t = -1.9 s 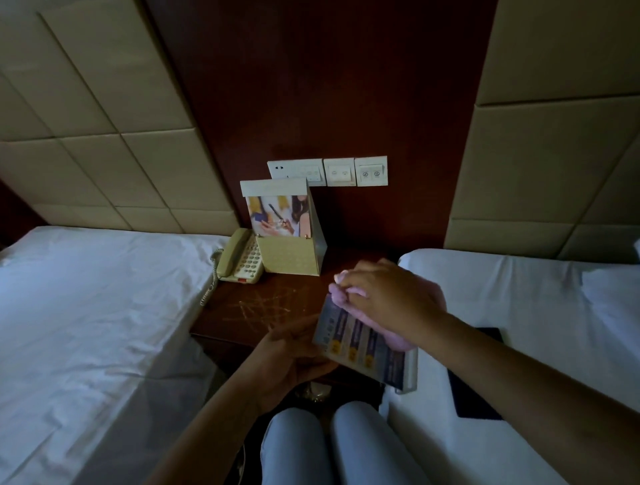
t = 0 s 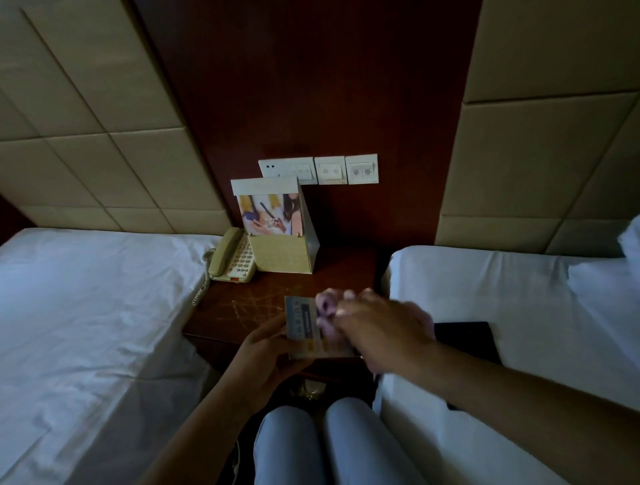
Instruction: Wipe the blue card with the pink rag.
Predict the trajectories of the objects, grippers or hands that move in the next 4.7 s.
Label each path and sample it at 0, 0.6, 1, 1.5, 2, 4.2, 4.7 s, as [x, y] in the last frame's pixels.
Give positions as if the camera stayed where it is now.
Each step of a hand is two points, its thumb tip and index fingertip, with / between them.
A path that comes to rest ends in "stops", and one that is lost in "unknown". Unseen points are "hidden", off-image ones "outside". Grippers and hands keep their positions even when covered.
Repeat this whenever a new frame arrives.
blue card in clear stand: [324, 328] [322, 321] [331, 320] [316, 306] [323, 298] [307, 318] [334, 324]
pink rag: [345, 315] [357, 303] [366, 293] [365, 306] [379, 296] [354, 306] [351, 302]
left hand: [299, 348]/[306, 313] [298, 340]/[307, 307] [300, 338]/[309, 305] [296, 332]/[303, 298] [308, 328]/[319, 292] [286, 319]/[306, 316] [299, 315]/[310, 295]

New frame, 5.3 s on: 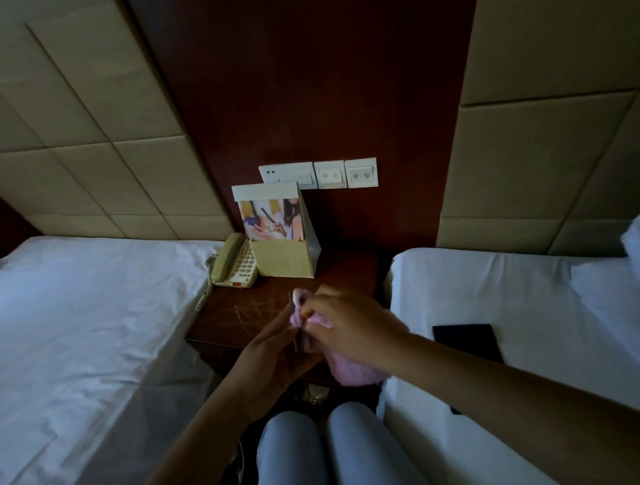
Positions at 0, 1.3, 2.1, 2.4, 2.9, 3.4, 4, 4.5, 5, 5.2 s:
blue card in clear stand: [305, 338] [311, 327] [304, 324] [327, 329] [320, 329] [306, 325] [316, 328] [307, 309] [325, 313] [329, 316]
pink rag: [348, 355] [371, 371] [368, 355] [384, 294] [387, 337] [409, 364] [394, 344] [412, 402] [411, 355] [407, 354]
left hand: [300, 328]/[315, 303] [286, 336]/[298, 312] [277, 329]/[283, 305] [294, 331]/[300, 307] [293, 332]/[298, 309] [268, 331]/[279, 313] [284, 341]/[288, 313] [278, 323]/[281, 299] [320, 323]/[305, 294] [311, 313]/[314, 307]
right hand: [306, 323]/[300, 319] [366, 336]/[357, 299] [338, 349]/[327, 349] [352, 299]/[344, 295] [357, 345]/[340, 341] [370, 333]/[368, 338] [368, 295]/[360, 306] [363, 370]/[361, 369] [355, 325]/[355, 314] [367, 318]/[371, 319]

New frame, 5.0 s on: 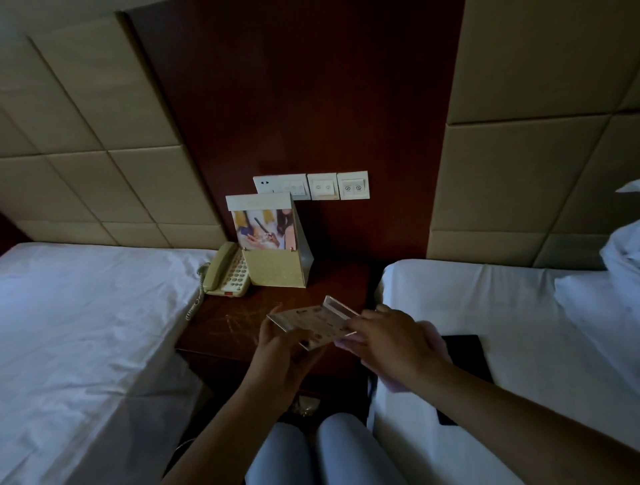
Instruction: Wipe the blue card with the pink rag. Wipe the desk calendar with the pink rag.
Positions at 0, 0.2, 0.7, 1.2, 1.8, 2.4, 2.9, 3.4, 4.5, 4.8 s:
blue card in clear stand: [315, 323] [319, 326] [354, 314] [424, 348] [461, 372] stops
pink rag: [398, 365] [395, 364] [428, 376] [513, 348] [524, 349] [354, 324] [315, 266] [291, 236] [365, 334] [344, 366]
desk calendar with photo: [269, 241] [269, 241] [269, 241] [269, 241] [269, 241] [269, 241] [269, 241] [268, 238] [338, 419] [339, 437]
left hand: [310, 332]/[295, 303] [301, 323]/[304, 316] [332, 356]/[337, 347] [412, 379]/[411, 374] [458, 390]/[453, 386] [338, 317]/[345, 296] [261, 243]/[252, 242] [247, 223]/[242, 212] [258, 365]/[248, 344] [250, 408]/[249, 404]
right hand: [343, 335]/[345, 323] [356, 327]/[360, 329] [380, 335]/[384, 346] [485, 304]/[485, 312] [503, 303]/[496, 303] [331, 292]/[329, 281] [293, 242]/[300, 231] [270, 216]/[285, 208] [328, 323]/[342, 327] [297, 348]/[317, 347]

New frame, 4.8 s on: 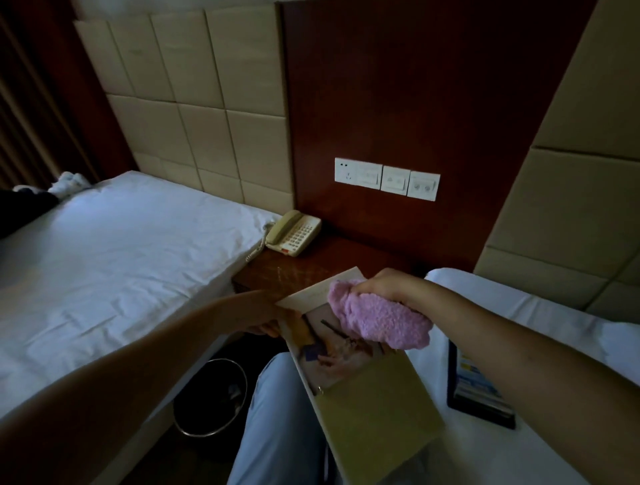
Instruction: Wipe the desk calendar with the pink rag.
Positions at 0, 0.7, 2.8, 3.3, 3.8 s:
pink rag: [380, 316] [311, 357] [323, 414] [327, 358] hidden
desk calendar with photo: [358, 372] [349, 411] [359, 374] [350, 367] [357, 365]
left hand: [301, 315]/[299, 315] [283, 391]/[269, 382] [285, 369]/[297, 355] [296, 397]/[298, 357] [316, 407]/[302, 354]
right hand: [346, 287]/[361, 297] [299, 355]/[293, 333] [291, 436]/[282, 424] [309, 358]/[311, 347] unknown

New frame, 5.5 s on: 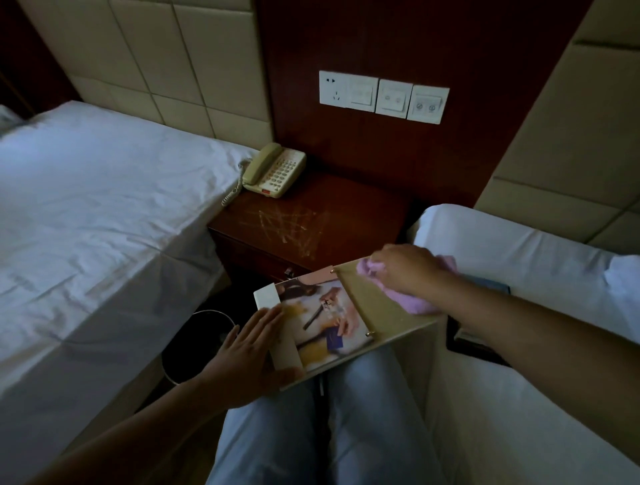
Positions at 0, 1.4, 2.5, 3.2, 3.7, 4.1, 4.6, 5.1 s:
pink rag: [405, 290] [425, 325] [415, 286] [416, 310] [466, 251] [381, 303] [301, 357] [272, 335]
desk calendar with photo: [352, 315] [338, 318] [340, 314] [333, 319] [350, 299] [335, 337] stops
left hand: [296, 371]/[280, 309] [295, 381]/[303, 319] [290, 375]/[299, 315] [279, 400]/[291, 315] [272, 276]/[272, 283] [263, 320]/[258, 334] [255, 368]/[243, 308] [255, 377]/[227, 297]
right hand: [393, 287]/[387, 272] [401, 298]/[400, 287] [385, 267]/[387, 260] [421, 332]/[409, 308] [431, 239]/[425, 232] [346, 288]/[336, 263] [289, 355]/[264, 334] [256, 348]/[236, 340]

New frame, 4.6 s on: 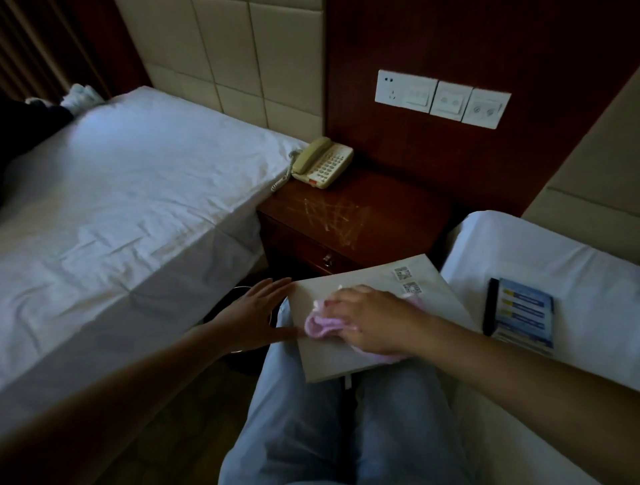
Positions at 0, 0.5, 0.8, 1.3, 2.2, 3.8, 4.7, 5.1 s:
pink rag: [345, 328] [319, 305] [336, 275] [362, 309] [375, 380] [414, 292] [423, 282] [427, 278]
left hand: [300, 333]/[290, 280] [301, 340]/[281, 267] [303, 336]/[284, 266] [310, 331]/[312, 288] [298, 318]/[314, 298] [337, 369]/[327, 301] unknown
right hand: [334, 324]/[313, 303] [303, 315]/[286, 306] [286, 280]/[293, 270] [337, 297]/[322, 287] [367, 389]/[332, 377] [405, 270]/[399, 271] unknown

